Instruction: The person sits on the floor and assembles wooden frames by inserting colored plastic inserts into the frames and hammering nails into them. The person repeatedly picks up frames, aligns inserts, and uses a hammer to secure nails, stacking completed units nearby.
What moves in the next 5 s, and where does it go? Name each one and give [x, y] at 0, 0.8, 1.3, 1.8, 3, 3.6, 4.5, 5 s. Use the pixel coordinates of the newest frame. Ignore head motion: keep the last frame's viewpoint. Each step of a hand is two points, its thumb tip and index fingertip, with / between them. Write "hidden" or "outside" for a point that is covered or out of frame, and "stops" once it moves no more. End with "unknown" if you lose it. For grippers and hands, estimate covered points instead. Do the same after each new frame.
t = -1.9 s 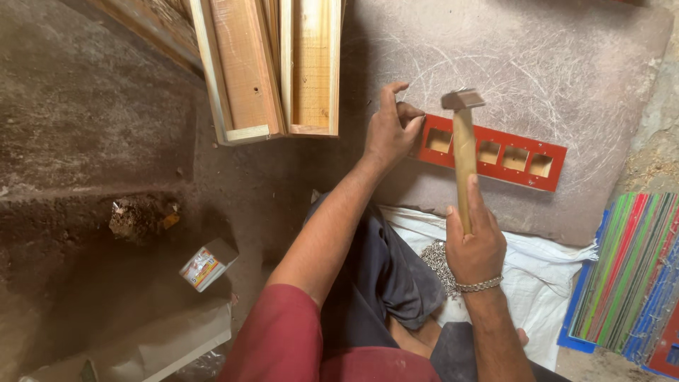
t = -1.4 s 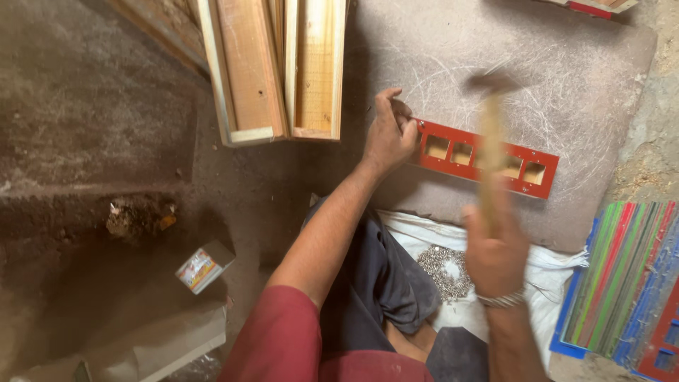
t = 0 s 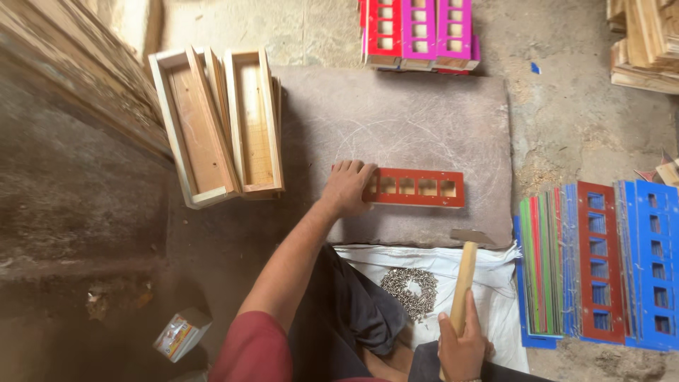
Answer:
square-headed hammer with pale handle: [464, 278] [483, 228] [477, 232] [478, 206] [487, 284] [485, 277] [483, 299] [483, 299]
wooden box with red slotted top: [405, 187] [433, 174] outside hidden hidden hidden hidden hidden
open wooden frame: [194, 127] [194, 127] [194, 127] [194, 127] [194, 127] [194, 127] [194, 127] [209, 113]
left hand: [370, 207]/[376, 167] [407, 200]/[401, 160] [420, 20]/outside [417, 253]/[412, 248] [263, 338]/[256, 338] [261, 349]/[252, 351] [313, 196]/[314, 188] [222, 152]/[217, 155]
right hand: [442, 318]/[469, 293] [458, 240]/[494, 228] [449, 256]/[489, 244] [452, 223]/[491, 210] [470, 298]/[499, 283] [483, 289]/[500, 289] [431, 297]/[447, 287] [437, 282]/[455, 269]

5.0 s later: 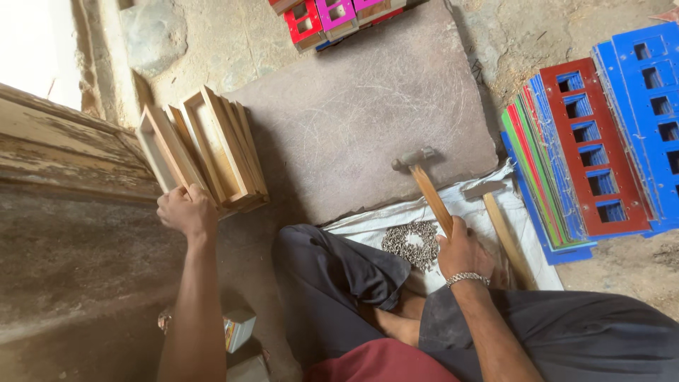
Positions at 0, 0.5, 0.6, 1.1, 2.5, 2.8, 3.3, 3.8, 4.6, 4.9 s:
ball-peen hammer with brown handle: [434, 202] [461, 206] [464, 207] [462, 215] [421, 245] [392, 202] [406, 205] [468, 230] [469, 224] [471, 222]
open wooden frame: [172, 159] [366, 148] [367, 155] [364, 157] [377, 159] [405, 157] [408, 157] [383, 156] [380, 162] [380, 162]
red plastic plate with square holes: [594, 146] [594, 146] [594, 146] [594, 146] [594, 146] [594, 146] [594, 146] [594, 146] [585, 161] [570, 172]
left hand: [194, 186]/[195, 190] [327, 184]/[329, 177] [332, 187]/[334, 181] [345, 159]/[337, 150] [326, 182]/[313, 165] [351, 188]/[343, 170] [351, 189]/[344, 177] [357, 166]/[340, 157] [569, 168]/[570, 170] [563, 166]/[564, 163]
right hand: [438, 237]/[456, 218] [446, 235]/[447, 236] [450, 234]/[450, 239] [451, 231]/[451, 219] [416, 276]/[434, 251] [386, 254]/[407, 226] [396, 246]/[412, 232] [444, 245]/[454, 241] [453, 243]/[477, 229] [454, 241]/[480, 228]

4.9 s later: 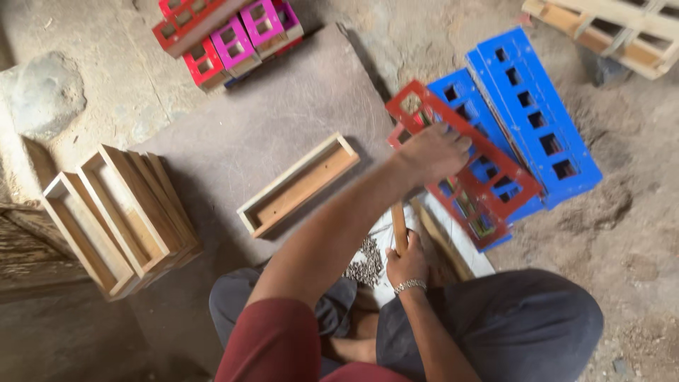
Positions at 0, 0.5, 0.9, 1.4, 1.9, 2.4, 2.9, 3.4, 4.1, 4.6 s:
ball-peen hammer with brown handle: [399, 225] [396, 227] [372, 238] [372, 238] [372, 238] [372, 238] [372, 238] [402, 230] [413, 248] [413, 248]
red plastic plate with square holes: [464, 161] [296, 184] [297, 190] [296, 179] [298, 180] [294, 182] stops
red plastic plate with square holes: [451, 193] [435, 191] stops
left hand: [450, 159]/[452, 155] [304, 197]/[305, 186] [303, 205]/[289, 191] [269, 223]/[228, 199] [250, 226]/[241, 193] [258, 219]/[245, 207] [259, 220]/[249, 209] [350, 278]/[357, 265] [338, 235]/[339, 232] [321, 151]/[324, 143]
right hand: [388, 246]/[409, 228] [384, 247]/[413, 223] [352, 193]/[365, 156] [338, 190]/[342, 137] [350, 178]/[320, 138] [338, 185]/[343, 156] [345, 182]/[355, 151] [391, 260]/[415, 239] [363, 204]/[369, 156] [350, 187]/[328, 135]

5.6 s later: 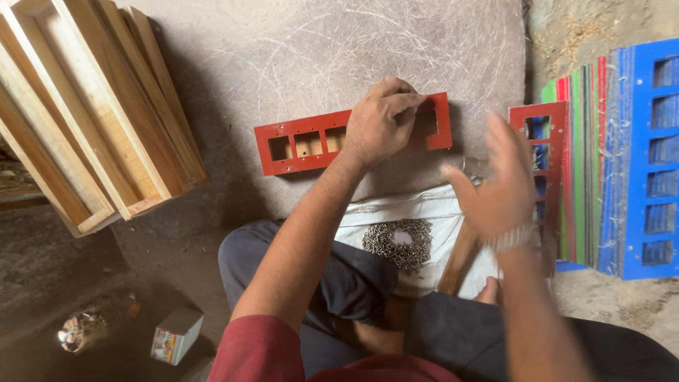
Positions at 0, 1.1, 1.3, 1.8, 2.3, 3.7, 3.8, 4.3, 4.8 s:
ball-peen hammer with brown handle: [467, 242] [457, 157] [459, 152] [457, 150] [460, 156] [461, 235] [463, 241] stops
open wooden frame: [353, 138] [353, 140] [352, 142] [352, 143] [352, 142] [365, 140] [368, 148] [373, 143] [373, 143]
red plastic plate with square holes: [353, 134] [353, 136] [352, 137] [352, 139] [352, 139] [364, 138] [366, 145] [370, 139] [370, 139]
left hand: [415, 108]/[422, 102] [415, 107]/[399, 76] [416, 108]/[398, 78] [416, 107]/[398, 78] [412, 109]/[396, 72] [296, 181]/[286, 114] [286, 182]/[282, 116] [353, 206]/[364, 172] [404, 259]/[405, 256]
right hand: [448, 180]/[494, 124] [445, 204]/[477, 171] [445, 200]/[478, 166] [448, 200]/[481, 163] [447, 201]/[481, 165] [441, 258]/[439, 254] [443, 260]/[439, 252] [439, 263]/[429, 256] [437, 267]/[434, 267]

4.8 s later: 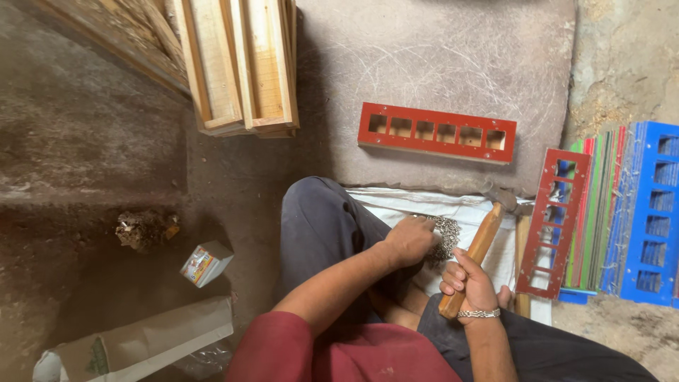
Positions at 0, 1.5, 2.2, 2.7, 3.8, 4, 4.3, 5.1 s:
ball-peen hammer with brown handle: [480, 244] [449, 229] [429, 155] [411, 131] [418, 128] [434, 149] [468, 212] [489, 227]
open wooden frame: [436, 137] [444, 125] [441, 126] [444, 124] [431, 121] [431, 122] [429, 122] [400, 95]
red plastic plate with square holes: [436, 132] [443, 121] [440, 123] [442, 121] [429, 118] [430, 119] [428, 119] [401, 91]
left hand: [428, 247]/[428, 246] [385, 99]/[388, 97] [383, 101]/[386, 98] [380, 99]/[366, 73] [365, 101]/[357, 78] [366, 100]/[358, 78] [390, 137]/[394, 85] [419, 123]/[423, 68]
right hand: [460, 254]/[456, 255] [435, 253]/[434, 245] [417, 197]/[443, 167] [410, 174]/[426, 139] [408, 163]/[420, 130] [421, 192]/[444, 162] [445, 259]/[462, 236] [468, 262]/[499, 239]

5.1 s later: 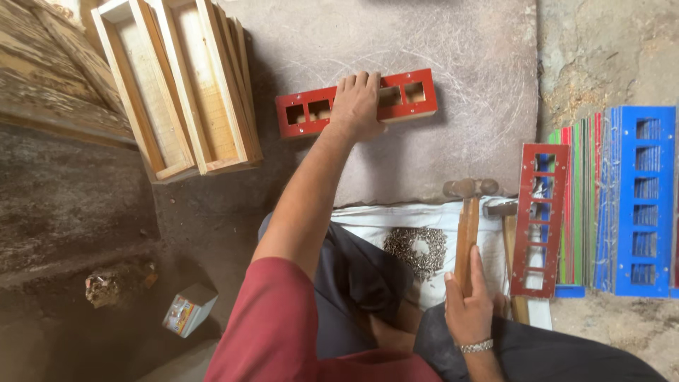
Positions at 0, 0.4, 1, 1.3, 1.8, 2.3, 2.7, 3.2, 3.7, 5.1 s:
ball-peen hammer with brown handle: [467, 236] [469, 198] [465, 213] [474, 222] [474, 229] [467, 222] [469, 217] [471, 216] [457, 199] [545, 154]
open wooden frame: [358, 107] [364, 134] [366, 136] [360, 148] [360, 148] [360, 148] [360, 148] [359, 144] [357, 147] [360, 140]
red plastic plate with square holes: [358, 103] [364, 130] [366, 132] [360, 144] [360, 144] [360, 144] [360, 144] [359, 140] [357, 144] [360, 138]
left hand: [383, 133]/[378, 74] [399, 158]/[383, 105] [392, 149]/[386, 113] [415, 202]/[404, 158] [414, 256]/[414, 253] [403, 182]/[406, 182] [409, 123]/[413, 117] [414, 125]/[417, 122] [413, 124]/[420, 116] [400, 121]/[396, 85]
right hand: [448, 274]/[478, 247] [451, 246]/[477, 217] [445, 247]/[475, 219] [453, 248]/[485, 222] [457, 250]/[486, 224] [448, 246]/[478, 218] [451, 244]/[478, 219] [449, 244]/[479, 217] [442, 237]/[468, 208] [476, 204]/[511, 182]

